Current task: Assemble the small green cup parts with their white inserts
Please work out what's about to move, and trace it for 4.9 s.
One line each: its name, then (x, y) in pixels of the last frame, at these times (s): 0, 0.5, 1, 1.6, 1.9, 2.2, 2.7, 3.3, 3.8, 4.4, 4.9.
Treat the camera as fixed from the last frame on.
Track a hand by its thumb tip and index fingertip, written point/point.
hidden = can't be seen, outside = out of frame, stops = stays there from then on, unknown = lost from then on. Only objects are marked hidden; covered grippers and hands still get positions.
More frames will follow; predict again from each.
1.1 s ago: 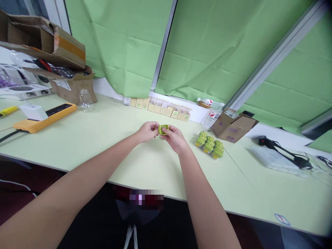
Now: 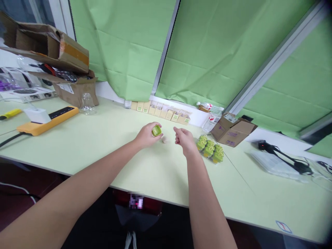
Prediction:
small white insert: (164, 140) (164, 140) (164, 140) (164, 138) (163, 136) (162, 137) (163, 134) (158, 134) (156, 136) stops
left hand: (162, 135)/(162, 128) (157, 130)/(156, 125) (157, 130)/(156, 125) (156, 133)/(157, 127) (155, 137)/(159, 129) stops

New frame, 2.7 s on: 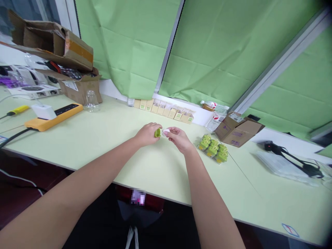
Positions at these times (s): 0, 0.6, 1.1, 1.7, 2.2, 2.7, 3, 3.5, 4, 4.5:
small green cup part: (158, 133) (157, 132) (156, 134) (156, 131) (156, 132) (157, 131) (156, 129) (157, 128) (160, 128) (165, 125)
small white insert: (165, 132) (161, 131) (159, 133) (158, 130) (158, 131) (158, 129) (159, 128) (160, 128) (160, 128) hidden
left hand: (158, 136)/(163, 130) (160, 135)/(162, 130) (159, 136)/(161, 130) (159, 136)/(162, 128) (158, 137)/(163, 129) (158, 135)/(163, 126) (164, 133)/(165, 125) (166, 133)/(167, 124) (168, 135)/(169, 122) unknown
right hand: (165, 133)/(166, 130) (161, 134)/(163, 129) (158, 136)/(159, 129) (161, 136)/(158, 127) (161, 136)/(156, 128) (159, 136)/(159, 125) (161, 130)/(164, 125) (164, 128)/(163, 126) (166, 124)/(157, 128) (165, 125)/(169, 125)

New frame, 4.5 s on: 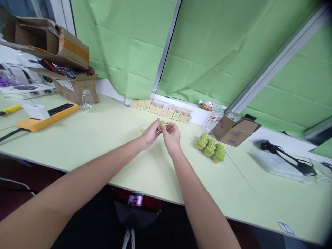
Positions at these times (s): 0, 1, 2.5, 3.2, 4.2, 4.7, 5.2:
small green cup part: (162, 124) (165, 128) (170, 127) (172, 126) (174, 127) (175, 127) (171, 128)
right hand: (162, 125)/(166, 125) (167, 124)/(167, 127) (170, 125)/(170, 125) (171, 125)/(171, 124) (175, 126)/(174, 125) stops

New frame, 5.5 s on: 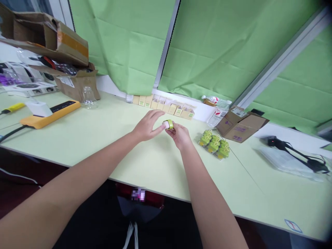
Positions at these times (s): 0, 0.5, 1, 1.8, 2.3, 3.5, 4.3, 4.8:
small green cup part: (170, 124) (164, 123) (168, 121) (167, 121) (170, 120) (163, 122) (166, 122) (163, 123)
left hand: (163, 127)/(166, 116) (164, 129)/(167, 120) (161, 125)/(162, 119) (159, 126)/(160, 120) stops

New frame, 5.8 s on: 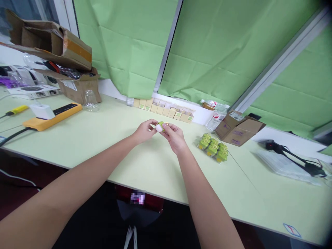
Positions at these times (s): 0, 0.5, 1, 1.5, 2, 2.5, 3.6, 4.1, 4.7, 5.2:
small green cup part: (161, 125) (162, 125) (162, 125) (164, 124) (164, 127) (164, 127) (167, 128) (158, 135) stops
small clear plastic cup: hidden hidden hidden hidden hidden hidden (151, 131) (156, 139) hidden hidden
left hand: (158, 130)/(158, 125) (158, 130)/(158, 125) (158, 129)/(158, 125) (159, 128)/(158, 126) (163, 129)/(160, 124) (164, 129)/(162, 125) (155, 138)/(154, 128) (162, 145)/(161, 136) (161, 143)/(160, 137) (161, 139)/(162, 137)
right hand: (164, 125)/(164, 126) (165, 124)/(165, 125) (165, 124)/(165, 125) (166, 123)/(166, 124) (168, 123)/(167, 126) (167, 123)/(166, 124) (171, 124)/(169, 127) (162, 130)/(160, 133) (160, 132)/(159, 136) (160, 133)/(161, 134)

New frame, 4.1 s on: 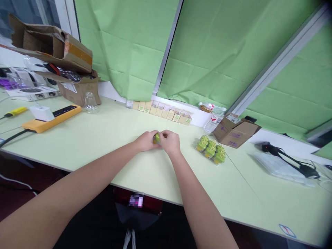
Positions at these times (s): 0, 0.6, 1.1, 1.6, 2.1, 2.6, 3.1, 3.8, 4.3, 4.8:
small green cup part: (157, 138) (155, 138) (155, 139) (130, 119) (127, 118) stops
small clear plastic cup: (155, 141) hidden hidden hidden hidden hidden (128, 122) stops
green cup part with white insert: (202, 144) (202, 144) (202, 144) (192, 143) (185, 142) (178, 141) (161, 140) (175, 135) (171, 135) (168, 133)
small clear plastic cup: (200, 148) (200, 148) (200, 148) (191, 146) (184, 145) (177, 144) (160, 143) (152, 133) (154, 137) (154, 137)
left hand: (161, 147)/(160, 138) (160, 145)/(159, 139) (160, 142)/(162, 139) (133, 119)/(131, 118) (131, 118)/(128, 118) (130, 118)/(127, 115) (162, 147)/(163, 131) (153, 136)/(154, 128) (146, 132)/(146, 135) (157, 131)/(153, 126)
right hand: (161, 133)/(159, 136) (159, 135)/(158, 138) (159, 135)/(160, 136) (197, 140)/(199, 136) (196, 143)/(195, 137) (179, 135)/(178, 136) (161, 136)/(159, 136) (177, 128)/(175, 132) (168, 131)/(171, 132) (163, 132)/(167, 133)

